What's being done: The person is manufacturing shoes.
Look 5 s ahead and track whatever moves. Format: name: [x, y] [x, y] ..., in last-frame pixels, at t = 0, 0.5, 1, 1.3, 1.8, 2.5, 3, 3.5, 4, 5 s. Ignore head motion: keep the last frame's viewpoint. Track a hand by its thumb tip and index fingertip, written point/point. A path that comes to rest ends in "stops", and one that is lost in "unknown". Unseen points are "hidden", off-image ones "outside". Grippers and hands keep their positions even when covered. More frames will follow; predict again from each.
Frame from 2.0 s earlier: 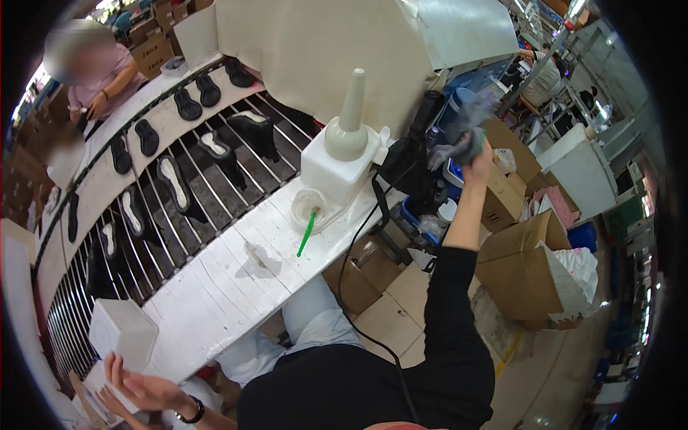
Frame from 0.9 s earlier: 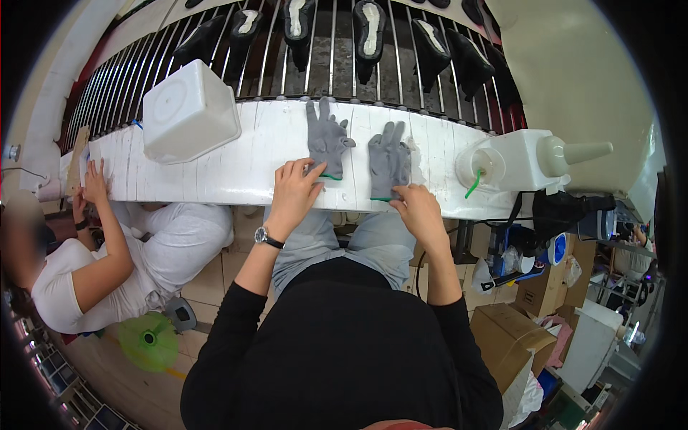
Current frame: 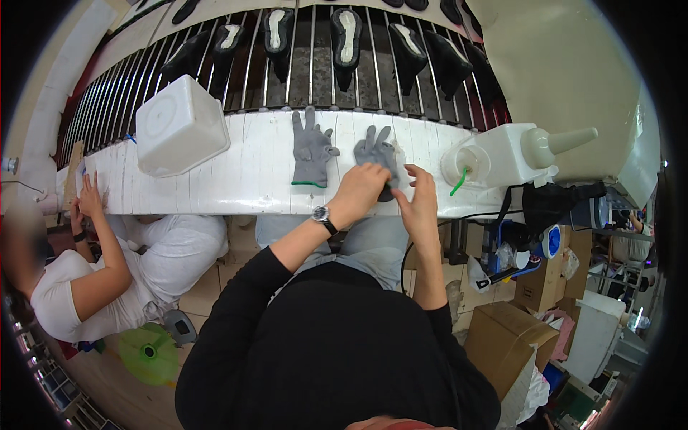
black ankle boot: [226, 48] [226, 48] [226, 48] [226, 48] [226, 48] [226, 48] [226, 48] [226, 48] [226, 48] [203, 26]
grey glove with green cuff: [376, 156] [363, 164] [370, 158] [370, 148] [353, 142] [336, 135] hidden hidden hidden hidden
left hand: [375, 187]/[383, 178] [318, 210]/[319, 200] [356, 178]/[359, 188] [357, 135]/[365, 141] [337, 135]/[358, 130] [345, 106]/[354, 91] [266, 63]/[320, 25] [383, 38]/[354, 6] [359, 66]/[345, 55] [206, 12]/[193, 8]
right hand: [396, 190]/[408, 168] [354, 200]/[362, 191] [362, 183]/[367, 179] [357, 194]/[360, 193] [336, 203]/[350, 202] [321, 216]/[337, 212] [328, 137]/[334, 123] [358, 140]/[360, 136] [343, 122]/[340, 123] [379, 205]/[372, 198]

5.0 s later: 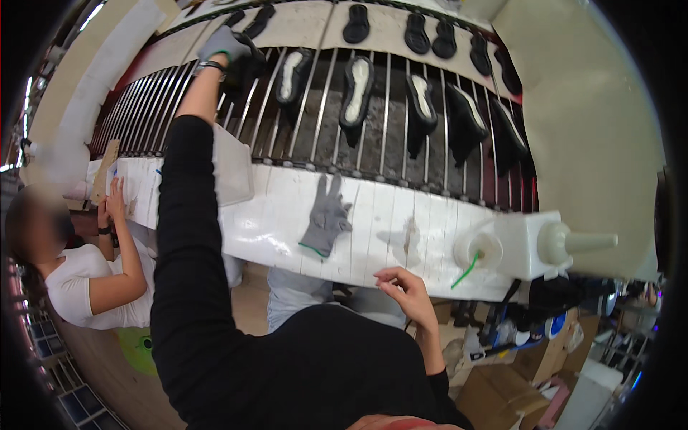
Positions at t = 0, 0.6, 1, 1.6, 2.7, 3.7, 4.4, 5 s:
black ankle boot: [243, 62] [389, 239] [392, 269] [391, 264] [335, 281] [352, 293] [356, 290] [359, 286]
green glue brush: [466, 272] [466, 272] [484, 267] [486, 265] [483, 262] [369, 299] [394, 250] [361, 304]
left hand: [246, 50]/[234, 42] [369, 262]/[383, 239] [374, 265]/[385, 239] [412, 255]/[387, 238] [358, 293]/[353, 271] [365, 298]/[339, 275] [364, 295]/[350, 269] [359, 300]/[350, 270]
right hand: [381, 284]/[378, 275] [485, 278]/[481, 281] [489, 283]/[492, 277] [490, 276]/[495, 276] [483, 275]/[483, 273] [383, 310]/[386, 307] [407, 265]/[412, 268] [376, 313]/[383, 312]

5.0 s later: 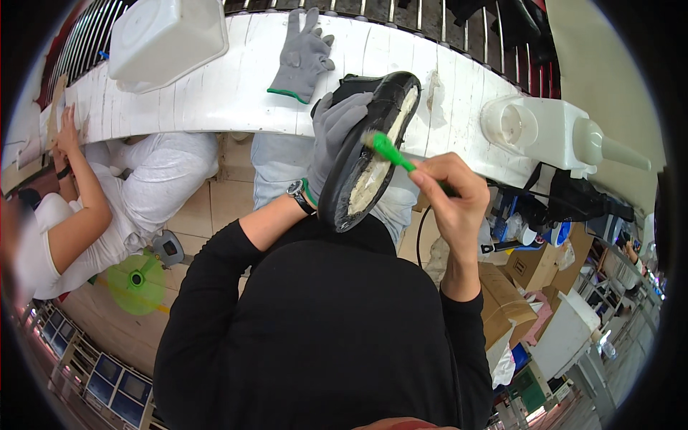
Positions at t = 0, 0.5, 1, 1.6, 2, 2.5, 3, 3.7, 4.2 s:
black ankle boot: [368, 148] [369, 143] [376, 135] [388, 128] [398, 96] [403, 80] [359, 52] [371, 114] [421, 122]
green glue brush: [396, 156] [398, 140] [388, 180] [412, 148] [429, 73] [416, 100] [511, 135] [518, 130] [483, 86]
left hand: [369, 165]/[357, 126] [374, 164]/[364, 121] [381, 158]/[375, 112] [393, 160]/[406, 88] [371, 128]/[401, 95] [367, 104]/[397, 81] [340, 57]/[349, 34] [354, 60]/[377, 72] [434, 118]/[419, 72]
right hand: [411, 174]/[419, 173] [419, 163]/[426, 158] [417, 180]/[421, 177] [439, 172]/[448, 161] [468, 99]/[482, 95] [465, 115]/[477, 112] [512, 154]/[516, 158] [517, 156]/[514, 157] [503, 118]/[507, 120]

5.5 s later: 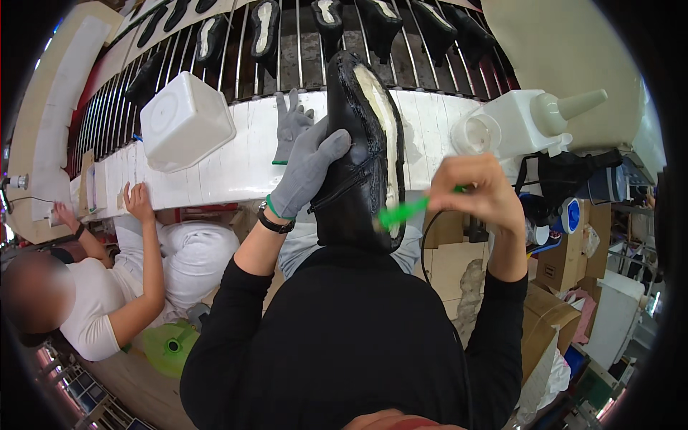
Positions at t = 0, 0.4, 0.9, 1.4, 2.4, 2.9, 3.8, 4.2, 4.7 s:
black ankle boot: [361, 156] [354, 165] [360, 174] [370, 210] [363, 200] [370, 190] [359, 152] [362, 145] [353, 128]
green glue brush: [406, 211] [410, 221] [411, 206] [410, 198] [403, 181] [405, 187] [435, 138] [463, 137] [480, 146]
left hand: [351, 134]/[358, 122] [346, 123]/[359, 124] [356, 122]/[373, 134] [387, 161]/[409, 174] [384, 170]/[400, 174] [373, 135]/[392, 152] [368, 137]/[349, 118] [349, 184]/[357, 143] [330, 165]/[317, 129]
right hand: [428, 199]/[434, 192] [434, 209]/[438, 202] [435, 206]/[439, 194] [429, 196]/[434, 185] [426, 186]/[430, 171] [429, 181]/[435, 173] [450, 156]/[449, 158] [470, 161]/[471, 156] [490, 159]/[497, 150]

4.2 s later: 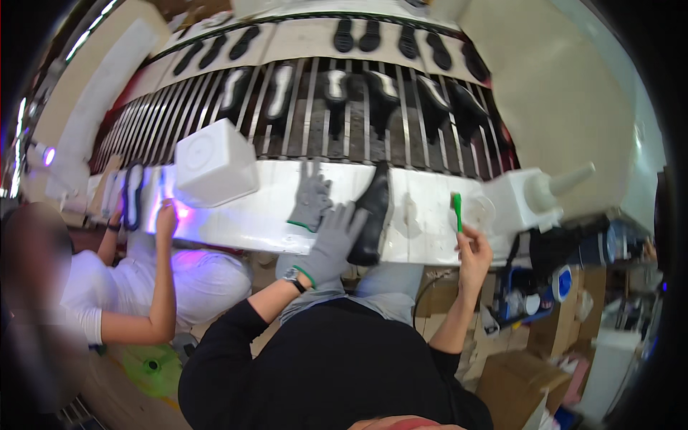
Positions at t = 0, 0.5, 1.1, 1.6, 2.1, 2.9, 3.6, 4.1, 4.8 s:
black ankle boot: [369, 215] [359, 199] [325, 178] [169, 129] [150, 98] [188, 87] [181, 110] stops
black ankle boot: [279, 95] [279, 95] [279, 95] [279, 95] [279, 95] [279, 95] [250, 81] [343, 191] [370, 211]
green glue brush: [458, 212] [473, 220] [479, 233] [479, 233] [479, 233] [479, 233] [479, 233] [479, 233] [474, 227]
left hand: [353, 249]/[364, 212] [338, 230]/[331, 196] [305, 188]/[309, 192] [159, 162]/[157, 138] [149, 106]/[148, 115] [207, 76]/[199, 76] [266, 94]/[226, 86] [303, 167]/[332, 142] [354, 200]/[349, 187]
right hand: [462, 233]/[464, 229] [482, 231]/[488, 223] [391, 299]/[392, 281] [595, 315]/[599, 292] [380, 223]/[376, 218] [369, 221]/[366, 218] [416, 238]/[413, 232] [391, 229]/[371, 214] [467, 223]/[470, 215]

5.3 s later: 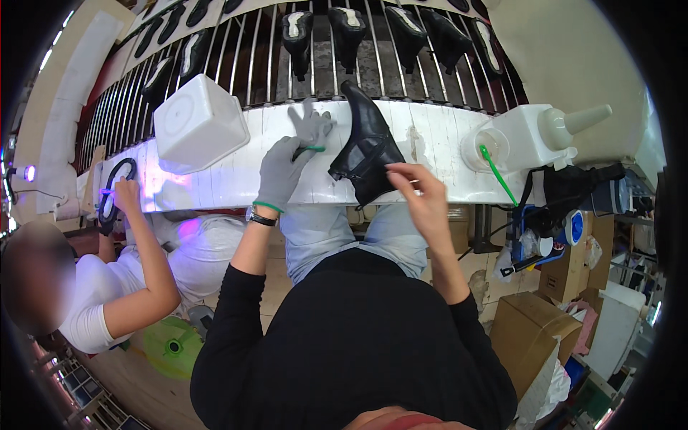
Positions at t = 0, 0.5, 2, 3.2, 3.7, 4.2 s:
grey glove with green cuff: [311, 127] [363, 145] hidden hidden hidden hidden
white plastic wrapper: [503, 263] [503, 263] [503, 263] [503, 263] [489, 267] [496, 274]
left hand: [308, 157]/[310, 152] [362, 139]/[371, 128] [457, 203]/[470, 197] [508, 309]/[535, 295] unknown
right hand: [395, 174]/[393, 164] [382, 167]/[389, 168] [486, 73]/[462, 46] [511, 280]/[524, 283] [481, 276]/[485, 274] [494, 275]/[498, 269]

